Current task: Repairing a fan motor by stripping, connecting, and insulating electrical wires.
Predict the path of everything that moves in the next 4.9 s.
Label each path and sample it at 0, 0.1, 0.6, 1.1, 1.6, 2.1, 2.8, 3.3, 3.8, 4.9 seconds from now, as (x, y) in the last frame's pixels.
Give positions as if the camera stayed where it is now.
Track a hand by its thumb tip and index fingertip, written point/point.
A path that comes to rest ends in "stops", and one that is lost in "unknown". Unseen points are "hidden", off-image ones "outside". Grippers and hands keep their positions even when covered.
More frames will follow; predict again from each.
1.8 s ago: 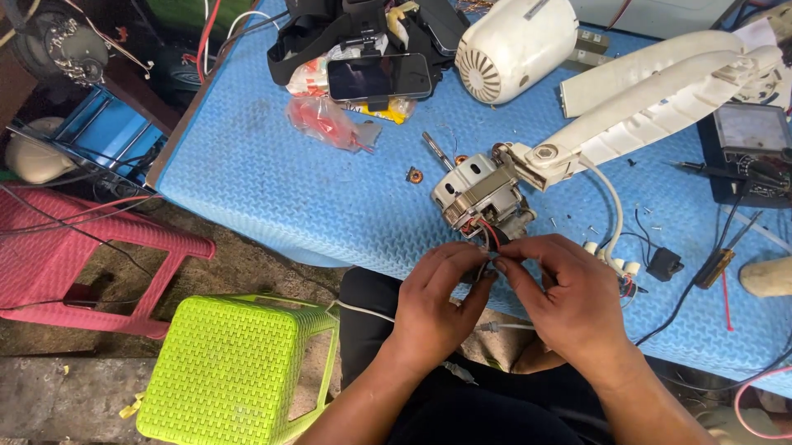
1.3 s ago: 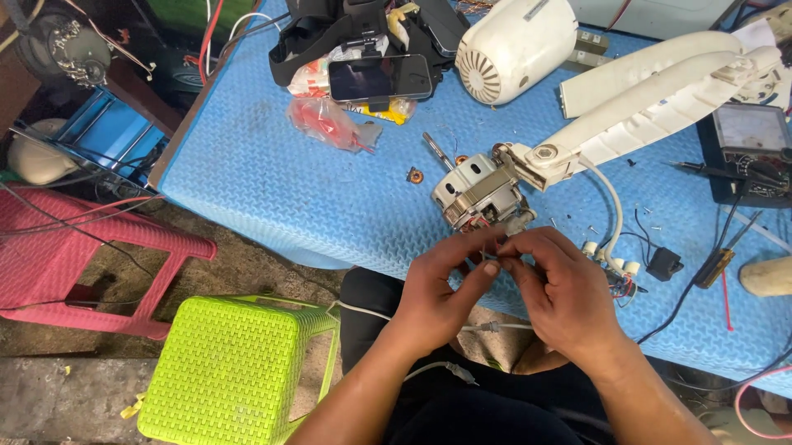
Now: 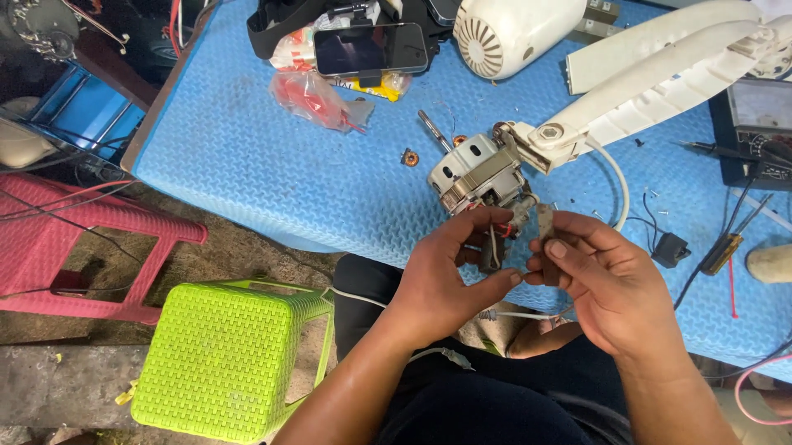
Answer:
flat metal cutter blade: (546, 232) (539, 225) (531, 218) (510, 206) (499, 208) (499, 210) (506, 216) (511, 224) (541, 208) (581, 212)
small grey wired capacitor: (491, 253) (492, 251) (464, 230) (456, 225) (461, 225) (463, 232) (471, 238) (466, 236) (467, 241) (465, 254)
left hand: (514, 273)/(510, 217) (514, 270)/(503, 213) (478, 238)/(466, 210) (468, 235)/(465, 208) (473, 238)/(468, 210) (476, 241)/(472, 213) (482, 245)/(478, 218) (479, 248)/(472, 217) (481, 248)/(477, 226) (468, 259)/(467, 238)
right hand: (558, 250)/(549, 223) (553, 244)/(543, 214) (540, 247)/(536, 208) (526, 228)/(521, 199) (519, 231)/(510, 203) (520, 233)/(511, 208) (529, 237)/(518, 213) (532, 248)/(524, 221) (559, 236)/(569, 190) (537, 230)/(523, 214)

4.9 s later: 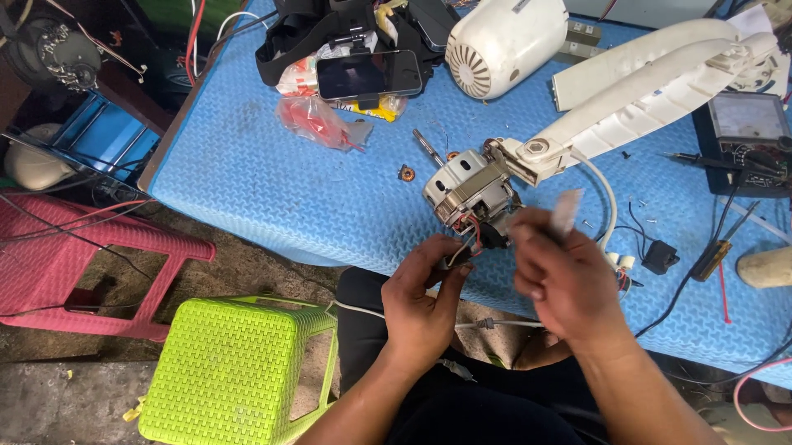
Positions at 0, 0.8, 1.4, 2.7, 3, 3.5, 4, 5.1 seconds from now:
flat metal cutter blade: (563, 218) (517, 247) (484, 268) (534, 240) (535, 238) (533, 242) (514, 243) (505, 244)
small grey wired capacitor: (455, 260) (438, 274) (434, 261) (478, 283) (466, 275) (459, 265) (450, 272) (454, 261)
left hand: (458, 265)/(456, 244) (453, 280)/(447, 261) (442, 271)/(442, 248) (496, 297)/(478, 263) (484, 282)/(467, 265) (469, 273)/(458, 257) (458, 273)/(461, 253) (464, 271)/(453, 250)
right hand: (523, 236)/(510, 222) (485, 260)/(471, 243) (489, 251)/(464, 239) (487, 257)/(483, 251) (484, 248)/(481, 240) (489, 248)/(483, 250) (537, 246)/(498, 243) (480, 254)/(475, 244)

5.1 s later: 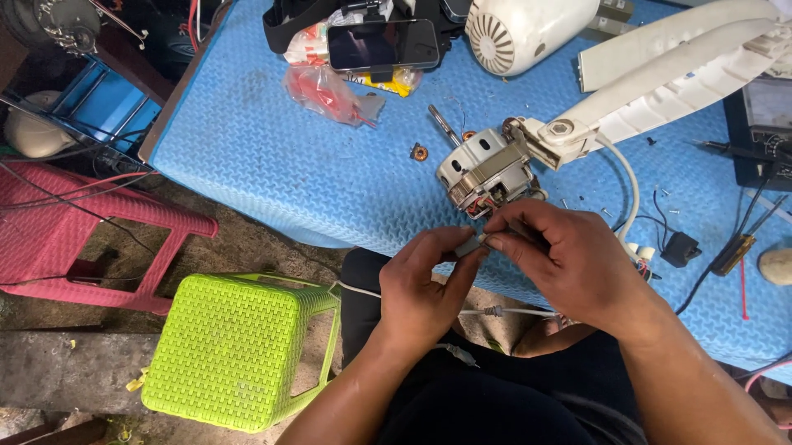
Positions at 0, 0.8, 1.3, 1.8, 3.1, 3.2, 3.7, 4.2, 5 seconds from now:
flat metal cutter blade: (525, 231) (554, 225) (530, 230) (509, 222) (504, 224) stops
small grey wired capacitor: (469, 247) (478, 254) (484, 256) (484, 253) hidden hidden hidden hidden hidden
left hand: (479, 258)/(468, 236) (493, 257)/(491, 239) stops
right hand: (497, 241)/(491, 230) (559, 241)/(529, 209) (540, 255)/(536, 226) (522, 246)/(520, 224) (517, 253)/(517, 225) stops

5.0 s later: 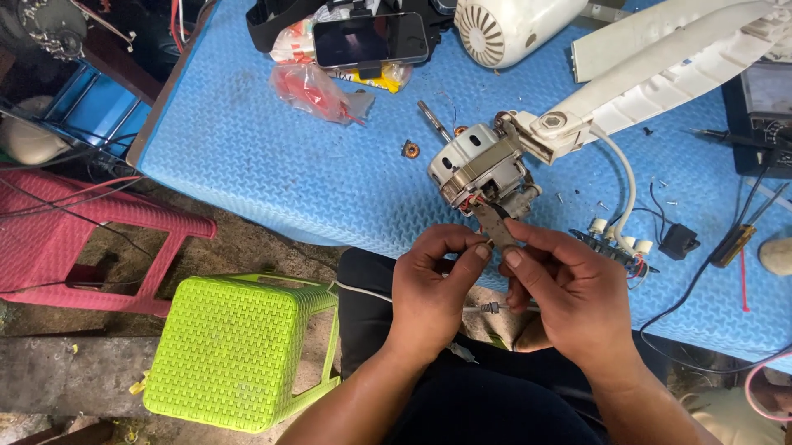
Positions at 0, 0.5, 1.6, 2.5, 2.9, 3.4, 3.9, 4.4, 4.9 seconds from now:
flat metal cutter blade: (495, 227) (497, 223) (481, 246) stops
left hand: (480, 251)/(483, 246) (488, 260)/(486, 247) (492, 263)/(494, 252) (494, 267)/(496, 253) (498, 266)/(502, 259) (494, 268)/(497, 260) (493, 266)/(495, 259) (491, 265)/(496, 254) (491, 267)/(493, 251)
right hand: (512, 259)/(510, 229) (515, 254)/(510, 219) (510, 253)/(514, 261) (511, 259)/(508, 252) (518, 250)/(511, 264) (514, 251)/(502, 270) (513, 248)/(502, 267) (510, 247)/(502, 265) (515, 253)/(495, 260)

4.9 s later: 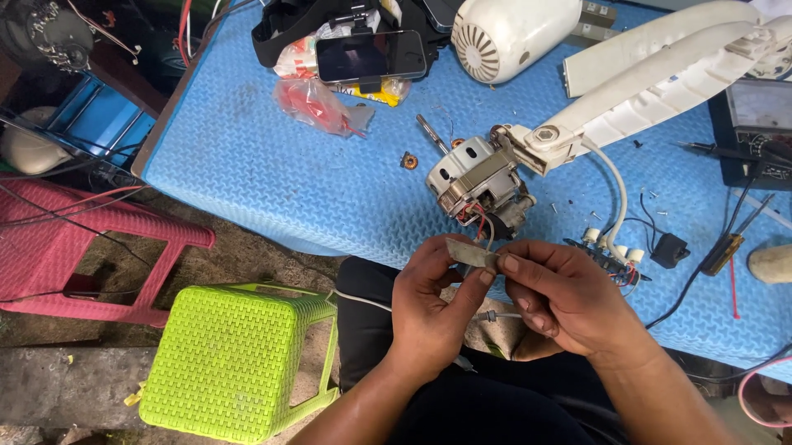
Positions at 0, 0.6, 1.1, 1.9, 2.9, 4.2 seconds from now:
flat metal cutter blade: (474, 255) (474, 254) (476, 251) (476, 245) (469, 244) (470, 237)
left hand: (485, 273)/(488, 257) (484, 273)/(487, 252) (488, 271)/(493, 254) (487, 262)/(492, 246) (480, 261)/(476, 259) (482, 257)/(480, 247)
right hand: (510, 260)/(490, 266) (509, 260)/(489, 264) (513, 255)/(494, 263) (511, 250)/(494, 254) (505, 249)/(490, 252) (504, 248)/(490, 248)

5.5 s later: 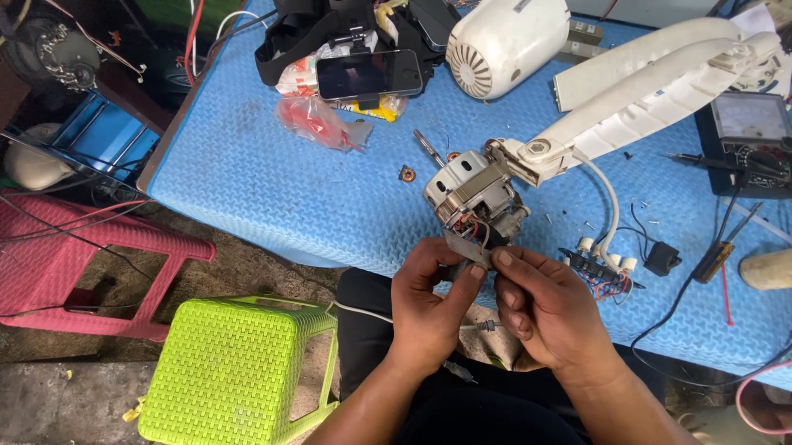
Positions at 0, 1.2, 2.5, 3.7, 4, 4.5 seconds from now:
flat metal cutter blade: (470, 250) (468, 250) (520, 213) (535, 240) (549, 232) (510, 223)
left hand: (476, 267)/(474, 264) (474, 267)/(476, 264) (496, 290)/(489, 252) (460, 276)/(465, 255) (460, 276)/(464, 255) (475, 269)/(473, 248)
right hand: (504, 258)/(489, 262) (500, 257)/(487, 260) (502, 268)/(505, 245) (528, 268)/(515, 253) (535, 257)/(513, 214) (525, 254)/(512, 224)

